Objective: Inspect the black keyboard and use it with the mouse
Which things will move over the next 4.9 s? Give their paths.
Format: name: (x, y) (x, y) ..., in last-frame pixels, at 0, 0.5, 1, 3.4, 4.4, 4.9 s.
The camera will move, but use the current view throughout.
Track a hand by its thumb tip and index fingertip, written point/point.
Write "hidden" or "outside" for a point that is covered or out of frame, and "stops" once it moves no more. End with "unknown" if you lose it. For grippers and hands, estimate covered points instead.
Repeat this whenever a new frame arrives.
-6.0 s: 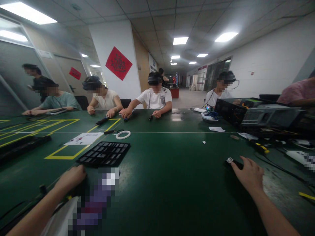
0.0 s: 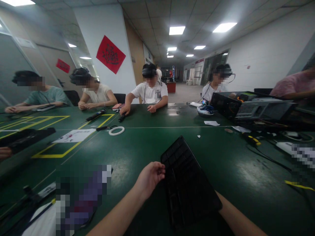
black keyboard: hidden (190, 181) (168, 160) (90, 152) (91, 152) (94, 147)
left hand: (161, 167)/(162, 168) (178, 194)/(175, 168) (159, 168)/(154, 155) unknown

